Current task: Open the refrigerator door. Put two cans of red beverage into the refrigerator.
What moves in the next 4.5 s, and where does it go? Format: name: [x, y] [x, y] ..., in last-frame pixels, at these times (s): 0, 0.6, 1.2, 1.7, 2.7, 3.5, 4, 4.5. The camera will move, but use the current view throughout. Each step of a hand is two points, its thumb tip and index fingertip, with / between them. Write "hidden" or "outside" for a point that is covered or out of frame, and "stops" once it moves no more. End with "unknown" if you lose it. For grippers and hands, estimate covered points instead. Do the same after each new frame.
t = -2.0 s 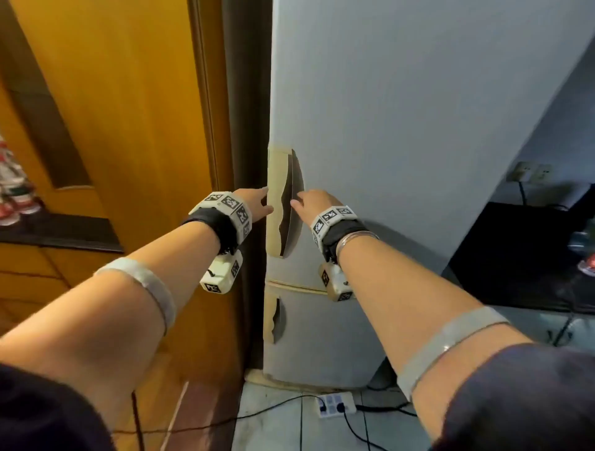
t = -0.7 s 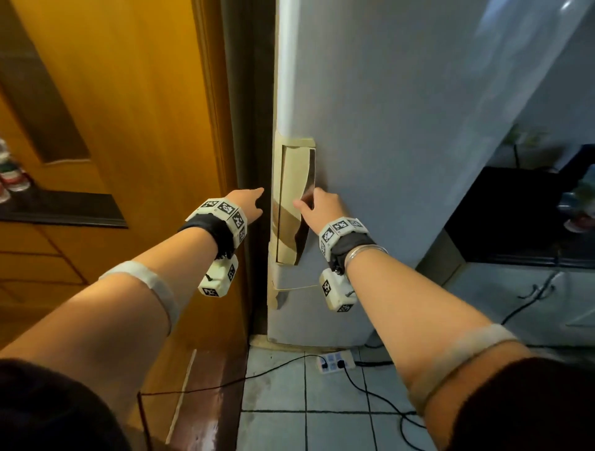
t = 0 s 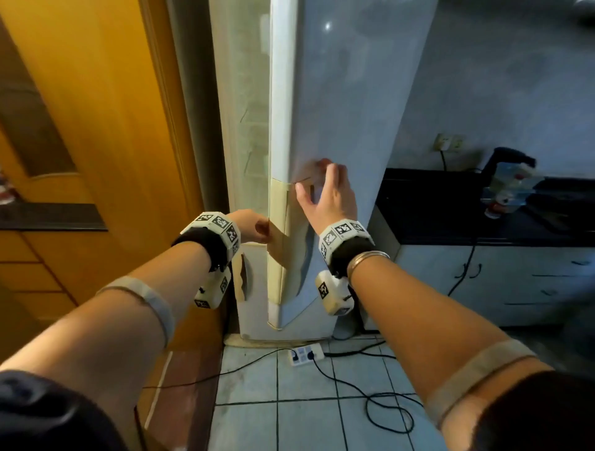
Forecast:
white upper refrigerator door: [335, 149] [423, 172] [504, 184] [498, 187] hidden hidden hidden hidden
left hand: [269, 241]/[271, 235] [349, 289]/[351, 276] [400, 288]/[397, 280] [370, 288]/[367, 271] outside unknown
right hand: [300, 183]/[325, 164] [423, 200]/[489, 160] outside [564, 254]/outside outside unknown

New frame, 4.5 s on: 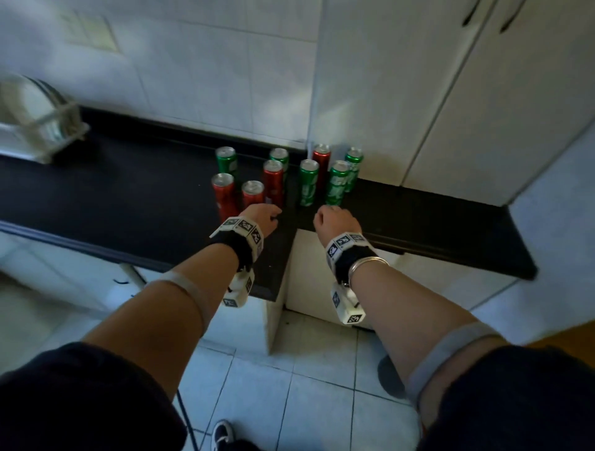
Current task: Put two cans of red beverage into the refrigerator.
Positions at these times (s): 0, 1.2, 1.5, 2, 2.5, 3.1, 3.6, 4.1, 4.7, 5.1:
red cola can: [253, 195] [251, 195] [248, 183] [251, 191] [260, 200] [357, 297] outside hidden hidden hidden
red cola can: [224, 196] [224, 196] [224, 196] [225, 195] [231, 195] [327, 257] outside outside hidden hidden
left hand: [274, 219]/[279, 208] [200, 211]/[207, 202] [204, 207]/[200, 186] [225, 210]/[221, 190] [230, 205]/[237, 181] [319, 275]/[343, 246] outside outside unknown
right hand: [317, 211]/[320, 215] [240, 192]/[262, 178] [235, 175]/[260, 161] [240, 182]/[266, 169] [249, 190]/[277, 180] [346, 276]/[388, 284] outside unknown

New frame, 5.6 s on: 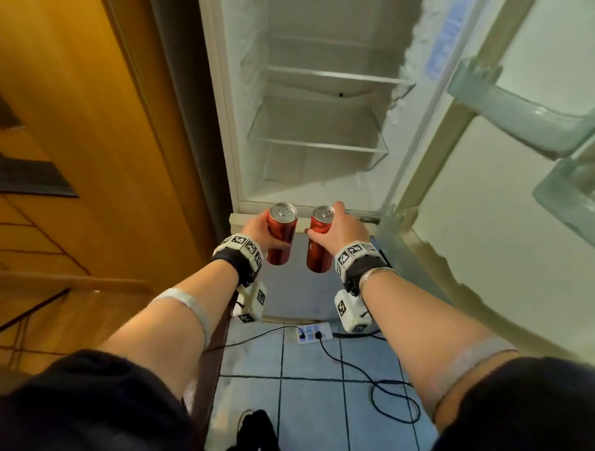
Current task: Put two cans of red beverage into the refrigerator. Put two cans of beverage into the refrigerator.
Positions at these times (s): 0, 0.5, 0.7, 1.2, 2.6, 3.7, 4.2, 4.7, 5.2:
red cola can: [321, 239] [346, 122] [364, 56] [368, 22] [366, 30] [366, 30] [366, 30] [366, 30] hidden
red cola can: [281, 233] [291, 165] [298, 154] [303, 130] [325, 21] [330, 26] [330, 26] [330, 26] hidden
left hand: [290, 247]/[278, 215] [295, 176]/[294, 146] [303, 164]/[302, 135] [309, 138]/[307, 110] [333, 25]/[330, 8] [329, 59]/[327, 45] [324, 145]/[324, 134] [387, 263]/[388, 247] [500, 435]/[504, 411]
right hand: [308, 231]/[333, 212] [332, 99]/[365, 88] [349, 28]/[385, 14] outside [374, 23]/[380, 24] [359, 67]/[362, 65] [347, 134]/[350, 133] [409, 259]/[411, 254] [543, 440]/[549, 436]

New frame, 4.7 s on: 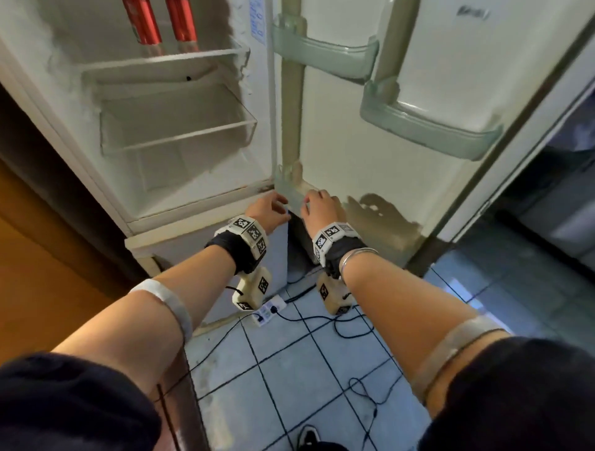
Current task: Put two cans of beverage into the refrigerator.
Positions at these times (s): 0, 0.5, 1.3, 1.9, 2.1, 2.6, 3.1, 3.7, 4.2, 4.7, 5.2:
left hand: [290, 215]/[286, 202] [408, 293]/[406, 278] outside outside outside outside unknown
right hand: [305, 204]/[306, 200] [430, 281]/[434, 277] outside outside outside unknown

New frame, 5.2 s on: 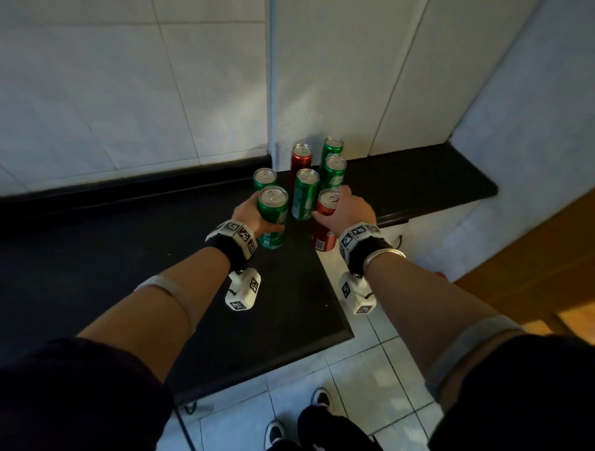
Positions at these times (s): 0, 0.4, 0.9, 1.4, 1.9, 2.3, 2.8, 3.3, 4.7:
red cola can: [325, 220] [435, 248] outside outside outside hidden hidden hidden hidden
green soda can: [271, 217] [382, 231] outside outside outside hidden hidden hidden hidden
left hand: [284, 228]/[272, 196] [393, 248]/[385, 211] outside outside outside unknown
right hand: [314, 213]/[337, 194] [430, 233]/[460, 224] outside outside outside unknown

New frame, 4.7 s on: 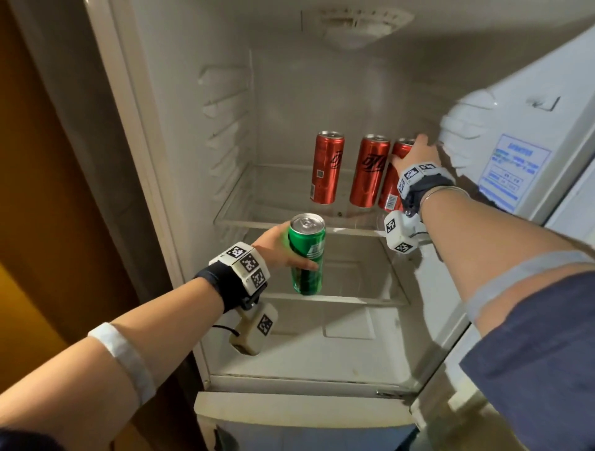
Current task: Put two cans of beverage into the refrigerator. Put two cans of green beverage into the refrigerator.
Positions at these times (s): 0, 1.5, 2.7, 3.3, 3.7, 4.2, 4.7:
green soda can: [307, 254] [351, 179] [334, 286] hidden hidden hidden hidden
left hand: [315, 269]/[314, 238] [348, 188]/[333, 178] outside unknown
right hand: [395, 155]/[419, 142] [401, 194]/[404, 184] outside unknown

